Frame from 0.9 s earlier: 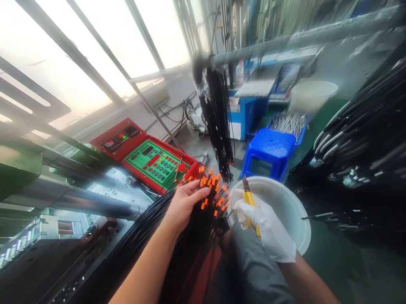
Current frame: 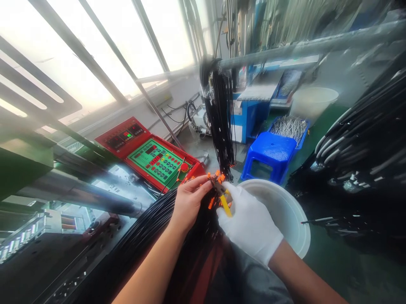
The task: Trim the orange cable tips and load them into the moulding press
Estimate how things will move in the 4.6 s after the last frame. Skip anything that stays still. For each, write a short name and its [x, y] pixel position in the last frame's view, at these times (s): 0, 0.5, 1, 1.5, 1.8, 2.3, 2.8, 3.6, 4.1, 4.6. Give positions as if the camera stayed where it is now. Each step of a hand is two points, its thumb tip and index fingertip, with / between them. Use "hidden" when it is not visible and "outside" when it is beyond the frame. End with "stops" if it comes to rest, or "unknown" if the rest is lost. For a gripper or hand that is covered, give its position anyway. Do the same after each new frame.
yellow-handled cutters: [223, 198] [223, 197] [265, 190] [282, 245] [266, 236] [269, 244] [266, 242] [335, 211] [228, 212] [221, 207]
bundle of black cables with orange tips: [192, 235] [190, 237] [190, 237] [191, 228] [197, 228] [198, 226] [192, 230] [185, 237] [184, 239] [181, 240]
left hand: [212, 184]/[213, 177] [213, 184]/[214, 178] [207, 181]/[209, 175] [200, 176]/[199, 171] [214, 192]/[208, 187] [211, 203]/[213, 199] [211, 194]/[213, 190] [206, 186]/[205, 196] [209, 190]/[209, 186] [206, 187]/[208, 198]
right hand: [223, 208]/[224, 182] [222, 207]/[221, 186] [255, 195]/[255, 186] [277, 233]/[277, 235] [260, 228]/[258, 228] [262, 233]/[260, 231] [258, 233]/[256, 229] [287, 204]/[293, 186] [221, 226]/[219, 195] [218, 219]/[218, 191]

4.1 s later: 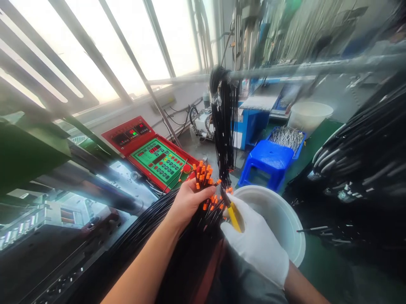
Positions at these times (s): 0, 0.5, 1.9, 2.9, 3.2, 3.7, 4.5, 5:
yellow-handled cutters: [232, 211] [225, 207] [222, 207] [223, 205] [225, 205] [227, 205] [243, 248] hidden
bundle of black cables with orange tips: [190, 235] [188, 235] [187, 235] [186, 238] [186, 238] [190, 235] [171, 220] [189, 238]
left hand: [216, 189]/[215, 186] [213, 186]/[214, 197] [210, 188]/[211, 184] [215, 188]/[217, 183] [215, 189]/[217, 183] [215, 190]/[220, 183] [224, 196]/[230, 192] [210, 189]/[216, 184]
right hand: [225, 224]/[224, 195] [222, 217]/[222, 192] [219, 218]/[217, 191] [226, 213]/[227, 185] [227, 212]/[227, 184] [232, 212]/[229, 184] [231, 207]/[227, 197] unknown

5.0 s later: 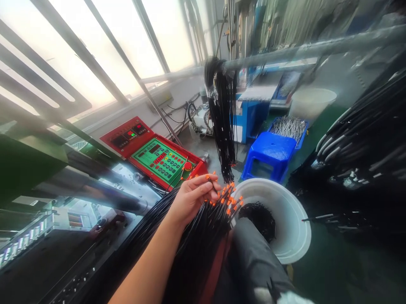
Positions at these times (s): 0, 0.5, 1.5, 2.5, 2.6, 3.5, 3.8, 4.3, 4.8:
left hand: [212, 185]/[217, 180] [220, 188]/[224, 182] stops

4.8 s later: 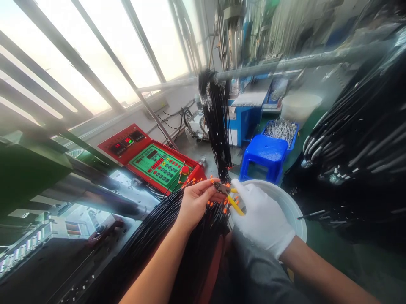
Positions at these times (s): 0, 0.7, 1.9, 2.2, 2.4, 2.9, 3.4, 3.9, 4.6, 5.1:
yellow-handled cutters: [231, 199] [232, 200] [244, 191] [231, 199] [231, 199] [231, 197] [232, 199] [234, 198] [253, 195] [244, 201]
left hand: [217, 187]/[221, 182] [217, 187]/[222, 183] [218, 188]/[215, 186] [217, 188]/[216, 185] [216, 188]/[218, 184] [217, 188]/[217, 182] [216, 189]/[218, 184] [219, 190]/[216, 175] [230, 197]/[229, 193] [234, 204]/[233, 198]
right hand: [237, 206]/[235, 181] [232, 207]/[230, 187] [239, 197]/[235, 186] [231, 209]/[229, 189] [234, 206]/[233, 184] [235, 203]/[235, 180] [231, 207]/[226, 195] [228, 206]/[226, 209] [246, 199]/[245, 186] [245, 208]/[244, 190]

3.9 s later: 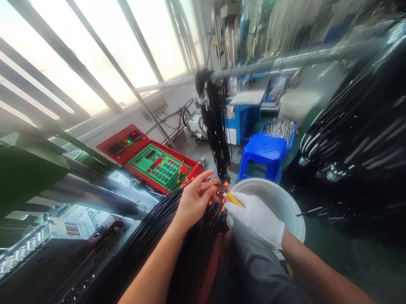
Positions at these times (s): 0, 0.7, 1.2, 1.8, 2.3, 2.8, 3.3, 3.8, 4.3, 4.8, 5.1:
yellow-handled cutters: [232, 197] [251, 193] [242, 199] [263, 226] [247, 235] [244, 237] [244, 238] [244, 240] [245, 239] stops
bundle of black cables with orange tips: [193, 236] [193, 242] [193, 242] [193, 229] [197, 225] [200, 220] [199, 222] [198, 222] [197, 224] [201, 220] [201, 214]
left hand: [217, 188]/[214, 174] [228, 196]/[227, 191] [232, 202]/[231, 197] [204, 185]/[201, 186] unknown
right hand: [226, 204]/[224, 207] [243, 197]/[243, 185] [243, 206]/[242, 188] [261, 230]/[259, 224] [251, 243]/[246, 237] [247, 244]/[245, 237] [246, 243]/[244, 236] [247, 246]/[245, 236] [246, 245]/[244, 236] [247, 240]/[245, 241] [248, 244]/[244, 239]

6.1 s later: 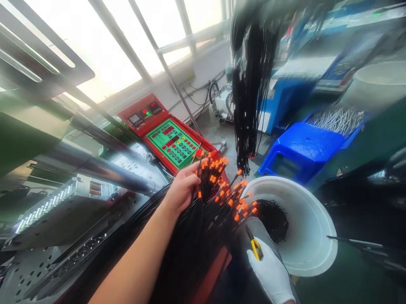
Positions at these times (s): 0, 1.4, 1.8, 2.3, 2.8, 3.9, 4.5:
yellow-handled cutters: [254, 246] [280, 251] [239, 221] [231, 212] [230, 208] stops
bundle of black cables with orange tips: [192, 231] [179, 251] [170, 257] [171, 253] [175, 250] [169, 259] [171, 256]
left hand: [204, 183]/[211, 159] [219, 193]/[225, 182] [211, 191]/[215, 191] [207, 189]/[212, 193] [208, 187]/[213, 184] stops
right hand: [253, 252]/[255, 240] [260, 247]/[261, 219] [232, 234]/[236, 202] [231, 225]/[234, 192] [230, 223]/[239, 188] [227, 219]/[238, 187] [225, 220]/[235, 186]

